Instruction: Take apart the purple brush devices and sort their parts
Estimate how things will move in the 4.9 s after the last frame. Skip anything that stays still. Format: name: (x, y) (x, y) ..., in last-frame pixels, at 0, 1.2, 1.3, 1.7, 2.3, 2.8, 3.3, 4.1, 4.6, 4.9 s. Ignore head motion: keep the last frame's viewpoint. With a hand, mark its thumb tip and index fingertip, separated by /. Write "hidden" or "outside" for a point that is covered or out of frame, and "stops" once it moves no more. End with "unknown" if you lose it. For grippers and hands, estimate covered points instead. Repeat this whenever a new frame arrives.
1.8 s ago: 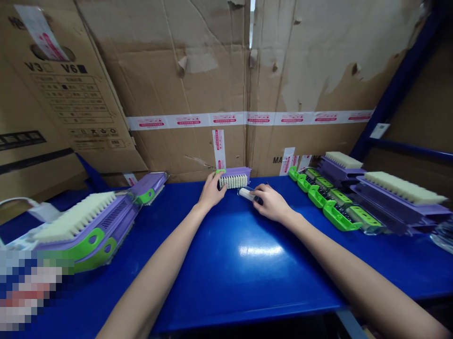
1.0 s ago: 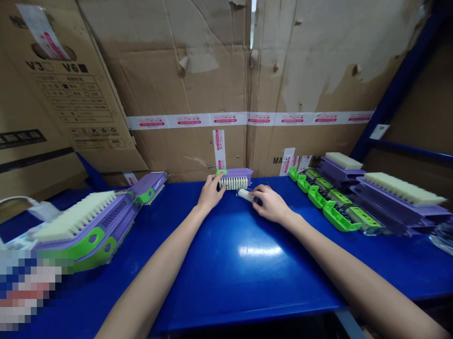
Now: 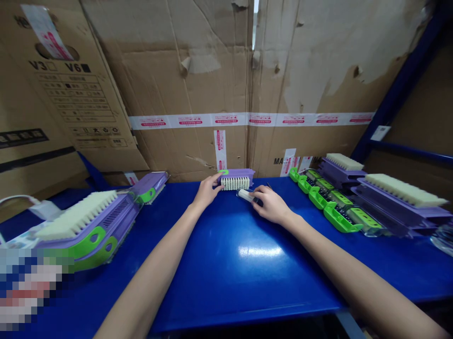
purple brush body: (237, 179) (241, 178) (241, 178) (241, 178) (241, 178) (241, 178) (243, 177) (246, 188) (242, 194) (242, 194)
small white block: (246, 195) (215, 194) (205, 190) (188, 182) (178, 180) (175, 182) stops
green end cap: (224, 174) (228, 175) (228, 175) (228, 175) (228, 175) (228, 175) (231, 174) (234, 193) (231, 201) (231, 202)
left hand: (223, 186)/(224, 172) (215, 197)/(212, 195) (205, 193)/(201, 191) (186, 187)/(183, 185) (176, 185)/(175, 184) (207, 178)/(198, 174) (234, 186)/(232, 171) (228, 195)/(237, 190) (233, 214)/(232, 186) (238, 207)/(230, 179)
right hand: (253, 202)/(249, 196) (249, 205)/(243, 194) (249, 205)/(243, 195) (249, 205)/(243, 196) (250, 205)/(243, 196) (249, 205)/(243, 196) (251, 201)/(244, 193) (250, 201)/(250, 181) (248, 208)/(247, 185) (248, 207)/(247, 185)

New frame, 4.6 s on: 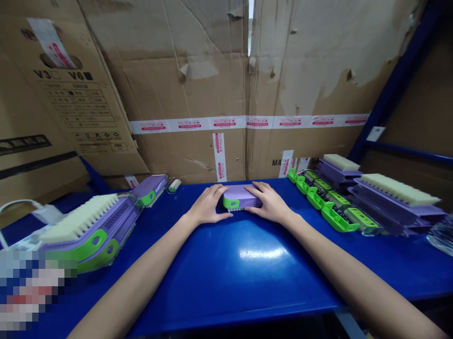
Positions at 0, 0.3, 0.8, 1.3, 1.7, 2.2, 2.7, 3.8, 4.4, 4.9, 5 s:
purple brush body: (241, 196) (241, 196) (241, 198) (243, 196) (246, 190) (247, 190) (252, 188) (264, 184) stops
green end cap: (230, 202) (229, 203) (226, 204) (227, 205) (220, 198) (219, 197) (218, 198) (222, 200) (219, 187) stops
small green plate: hidden hidden hidden hidden hidden hidden (228, 176) (247, 194) (248, 199) (233, 212) (232, 210)
metal coil spring: hidden hidden hidden hidden hidden hidden (215, 179) (232, 190) (229, 205) (256, 229) (254, 227)
left hand: (232, 216)/(230, 188) (237, 208)/(229, 181) (237, 210)/(234, 185) (236, 210)/(234, 185) (227, 202)/(226, 185) (227, 197)/(227, 194) (207, 181)/(204, 183) (215, 182)/(213, 185) (223, 189)/(219, 191) (239, 213)/(240, 199) (237, 213)/(240, 204)
right hand: (246, 209)/(245, 186) (247, 209)/(245, 187) (250, 204)/(245, 182) (250, 203)/(246, 179) (250, 200)/(252, 176) (250, 200)/(252, 177) (254, 192)/(260, 176) (246, 200)/(242, 189) (248, 199)/(243, 189) (245, 203)/(241, 195) (242, 207)/(240, 197)

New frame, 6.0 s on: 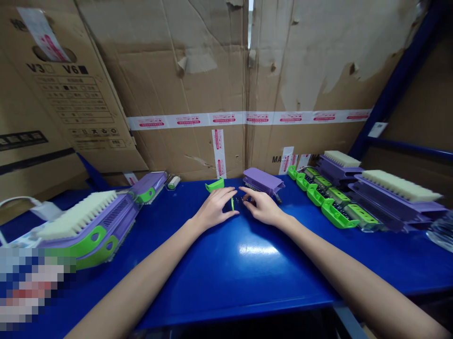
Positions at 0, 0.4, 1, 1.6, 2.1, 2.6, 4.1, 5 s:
small green plate: (232, 203) (231, 196) (225, 199) (232, 200) (229, 201) (185, 176) (173, 179) (173, 179)
metal coil spring: (240, 202) (239, 198) (237, 195) (239, 192) (239, 192) (240, 192) (239, 195) (239, 200)
left hand: (238, 212)/(239, 192) (238, 201)/(235, 191) (230, 189)/(231, 183) (225, 192)/(224, 188) (228, 206)/(228, 205) (185, 180)/(183, 178) (197, 177)/(194, 176) (235, 202)/(231, 205)

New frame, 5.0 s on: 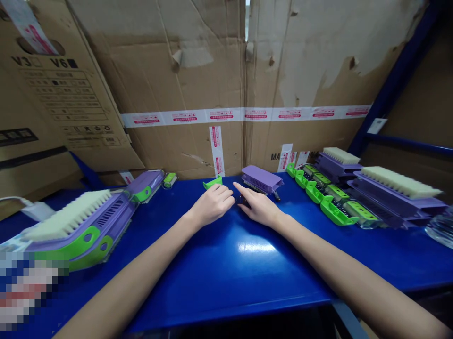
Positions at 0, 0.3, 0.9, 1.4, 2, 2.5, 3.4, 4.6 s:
green end cap: (213, 183) (213, 183) (213, 183) (213, 183) (212, 183) (192, 175) (186, 175) (183, 177)
metal coil spring: (237, 199) hidden hidden hidden (170, 190) stops
left hand: (233, 201)/(229, 203) (198, 181)/(196, 179) (178, 187)/(175, 185) (180, 186)/(173, 184) (209, 184)/(205, 185) (190, 181)/(193, 180) (183, 181)/(187, 178) (227, 200)/(220, 206)
right hand: (240, 204)/(232, 182) (244, 195)/(239, 173) (243, 197)/(237, 178) (243, 198)/(237, 180) (243, 198)/(237, 180) (242, 199)/(236, 180) (243, 199)/(236, 180) (241, 206)/(237, 191)

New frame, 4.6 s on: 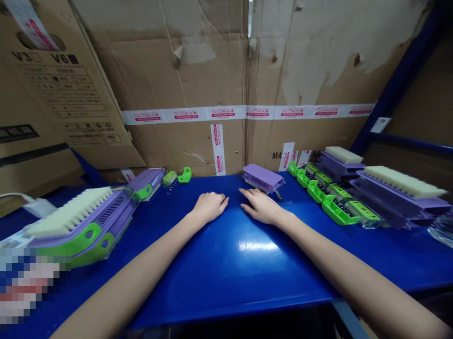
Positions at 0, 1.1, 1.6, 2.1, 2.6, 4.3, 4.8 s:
purple brush body: (264, 178) (260, 178) (257, 179) (245, 182) (233, 185) stops
purple brush with green cap: (147, 184) (147, 184) (147, 184) (147, 184) (147, 184) hidden (155, 167)
left hand: (228, 198)/(221, 205) (228, 199)/(221, 205) (227, 199)/(221, 205) (227, 199)/(221, 204) (216, 182)/(215, 189) unknown
right hand: (242, 205)/(239, 190) (260, 179)/(260, 167) (259, 184)/(263, 173) (251, 188)/(252, 175) (253, 183)/(251, 172) (248, 200)/(245, 190) (249, 200)/(245, 189)

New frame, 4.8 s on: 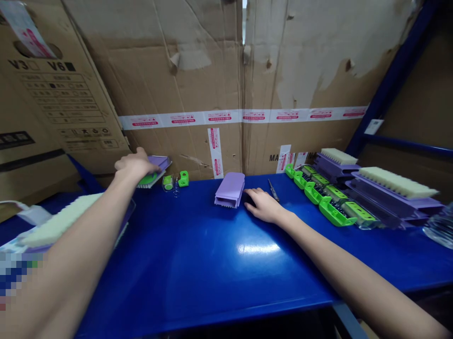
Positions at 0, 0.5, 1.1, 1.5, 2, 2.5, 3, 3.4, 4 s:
purple brush body: (230, 189) (230, 189) (230, 189) (237, 186) (174, 162) (148, 179) (149, 183) (143, 184) (141, 185)
purple brush with green cap: (152, 171) (195, 175) (209, 183) (204, 184) stops
left hand: (164, 170)/(141, 156) (204, 174)/(189, 161) (221, 173)/(209, 170) (247, 190)/(235, 177) (187, 161)/(169, 154) (163, 173)/(141, 171) (164, 178)/(143, 175) (170, 174)/(155, 171) (170, 179)/(163, 177)

